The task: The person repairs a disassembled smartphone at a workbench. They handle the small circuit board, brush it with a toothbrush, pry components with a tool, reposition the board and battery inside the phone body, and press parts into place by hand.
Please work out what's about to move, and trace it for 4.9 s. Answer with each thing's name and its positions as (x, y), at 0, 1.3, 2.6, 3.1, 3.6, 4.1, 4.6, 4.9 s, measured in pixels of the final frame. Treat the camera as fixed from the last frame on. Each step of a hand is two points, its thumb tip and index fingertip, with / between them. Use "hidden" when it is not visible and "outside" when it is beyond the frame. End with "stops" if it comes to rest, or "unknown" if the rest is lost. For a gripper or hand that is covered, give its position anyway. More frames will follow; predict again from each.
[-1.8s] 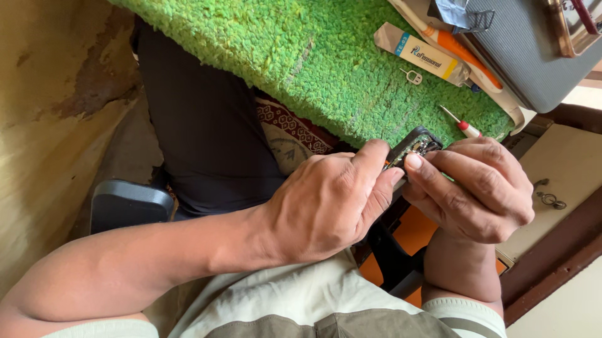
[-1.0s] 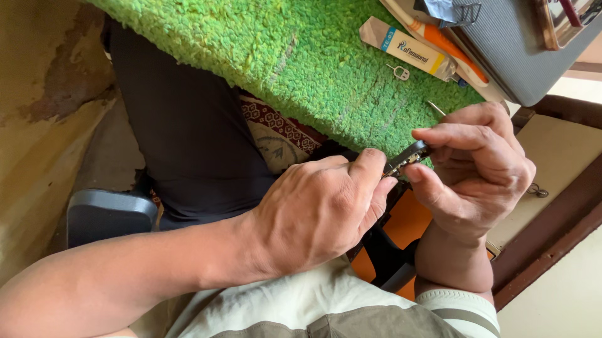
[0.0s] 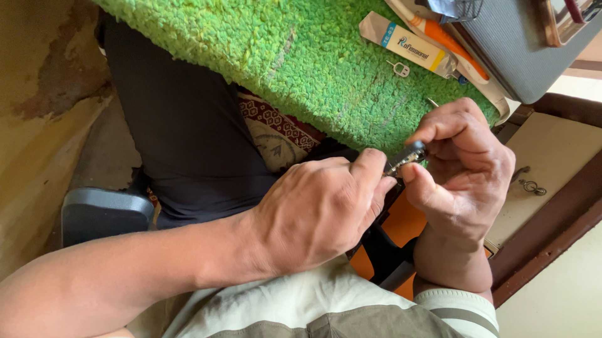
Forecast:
disassembled smartphone with exposed battery and circuit board: (394, 166) (370, 190) (364, 169) (365, 170) (367, 181) (374, 185) stops
left hand: (391, 189)/(372, 178) (376, 159)/(346, 175) (357, 147)/(355, 153) (356, 152)/(354, 155) (360, 162)/(359, 161) (368, 176)/(374, 162) (374, 183)/(381, 164) (374, 184)/(379, 167)
right hand: (407, 163)/(420, 142) (391, 153)/(399, 132) (402, 141)/(398, 119) (402, 138)/(399, 124) (405, 145)/(392, 130) (410, 146)/(394, 136) (419, 152)/(401, 150) (413, 148)/(398, 149)

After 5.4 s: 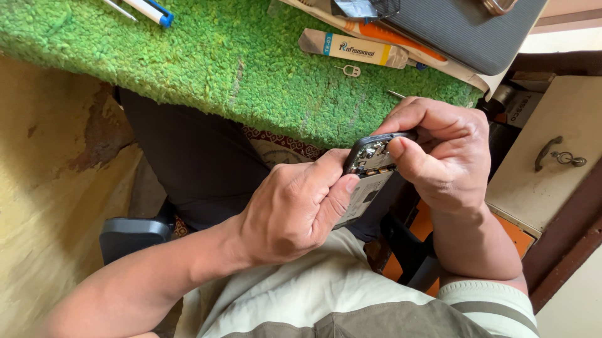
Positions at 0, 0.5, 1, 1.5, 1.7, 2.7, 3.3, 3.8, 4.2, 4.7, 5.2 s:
disassembled smartphone with exposed battery and circuit board: (364, 181) (368, 179) (357, 193) (308, 155) (299, 150) (303, 140) (300, 146) (325, 111) (352, 123) (365, 179) (395, 116)
left hand: (352, 179)/(358, 162) (361, 193)/(374, 154) (330, 214)/(377, 199) (333, 190)/(359, 181) (333, 181)/(350, 176) (334, 188)/(348, 173) (330, 187)/(345, 183) (325, 146)/(314, 114) (364, 181)/(331, 97) (338, 163)/(358, 144) (353, 139)/(388, 120)
right hand: (390, 140)/(385, 141) (404, 159)/(420, 139) (436, 192)/(456, 151) (407, 166)/(434, 132) (396, 160)/(425, 125) (392, 179)/(410, 143) (404, 175)/(420, 151) (381, 158)/(415, 112) (335, 167)/(383, 87) (340, 183)/(338, 152) (414, 135)/(454, 98)

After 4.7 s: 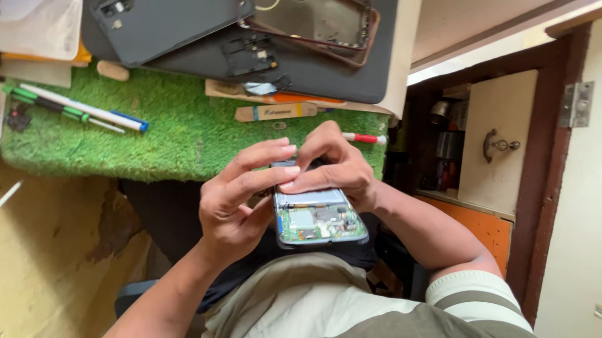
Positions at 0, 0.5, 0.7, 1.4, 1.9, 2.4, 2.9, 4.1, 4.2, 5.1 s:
disassembled smartphone with exposed battery and circuit board: (314, 200) (317, 147) (309, 152) (319, 169) (306, 167) (311, 163) (310, 166) (311, 174) (311, 173) (318, 194)
left hand: (291, 193)/(294, 173) (294, 172)/(311, 151) (301, 173)/(314, 153) (308, 183)/(322, 165) (284, 177)/(299, 170) (301, 179)/(314, 157) (298, 184)/(316, 163) (301, 188)/(315, 169) (301, 188)/(316, 168) (318, 212)/(311, 193)
right hand: (300, 210)/(288, 185) (338, 157)/(351, 124) (333, 157)/(343, 138) (341, 180)/(354, 168) (337, 179)/(339, 172) (332, 170)/(346, 157) (329, 192)/(338, 173) (335, 191)/(342, 181) (331, 190)/(341, 179) (352, 165)/(355, 168)

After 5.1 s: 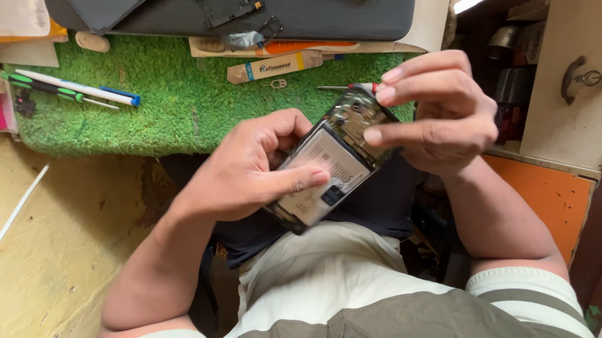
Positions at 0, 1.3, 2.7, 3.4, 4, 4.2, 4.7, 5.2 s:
disassembled smartphone with exposed battery and circuit board: (331, 160) (350, 162) (321, 154) (319, 154) (312, 140) stops
left hand: (333, 179)/(326, 157) (317, 180)/(319, 170) (312, 168)/(321, 141) (318, 162)/(325, 140) (306, 151)/(315, 131) stops
right hand: (370, 123)/(373, 126) (333, 162)/(338, 143) (357, 173)/(364, 150) (362, 168)/(361, 152) (345, 156)/(352, 139) (346, 158)/(348, 140) (345, 166)/(350, 151) (348, 163)/(351, 152)

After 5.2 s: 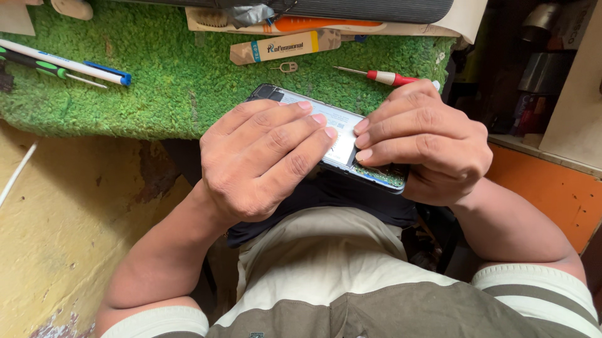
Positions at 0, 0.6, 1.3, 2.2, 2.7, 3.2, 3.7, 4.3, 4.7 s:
disassembled smartphone with exposed battery and circuit board: (322, 137) (320, 133) (318, 131) (319, 129) (323, 129) (315, 115) (314, 114) (311, 107) (315, 99)
left hand: (316, 150)/(328, 125) (312, 143)/(324, 126) (312, 146)/(323, 124) (314, 149)/(325, 121) (314, 146)/(326, 119) (302, 150)/(318, 114) (300, 149)/(313, 109) (298, 138)/(311, 103) (300, 129)/(314, 97)
right hand: (359, 161)/(365, 152) (361, 153)/(368, 146) (356, 151)/(366, 144) (365, 143)/(366, 138) (361, 149)/(373, 132) (348, 155)/(373, 114) (347, 172)/(373, 85) (361, 154)/(382, 59) (366, 143)/(385, 39)

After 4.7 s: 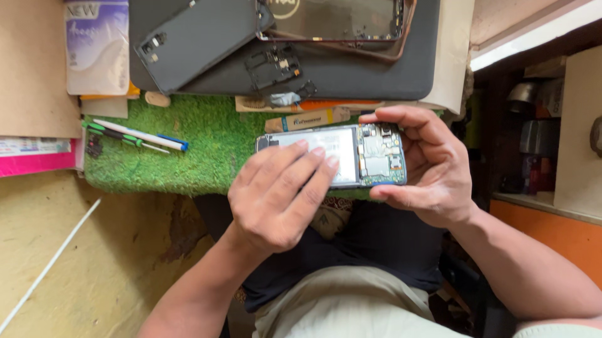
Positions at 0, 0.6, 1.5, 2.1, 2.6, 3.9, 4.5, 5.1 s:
disassembled smartphone with exposed battery and circuit board: (331, 159) (335, 156) (333, 140) (334, 175) (332, 175) (334, 175) (334, 177) (330, 169)
left hand: (319, 183)/(330, 156) (355, 193)/(317, 136) (357, 177)/(313, 121) (349, 167)/(337, 133) (358, 167)/(332, 150) (363, 172)/(321, 158) (368, 172)/(321, 161) (343, 158)/(309, 155)
right hand: (377, 195)/(385, 113) (379, 194)/(388, 111) (381, 163)/(390, 86) (375, 142)/(374, 108) (377, 163)/(388, 142) (382, 167)/(398, 165) (380, 168)/(396, 166) (365, 177)/(378, 143)

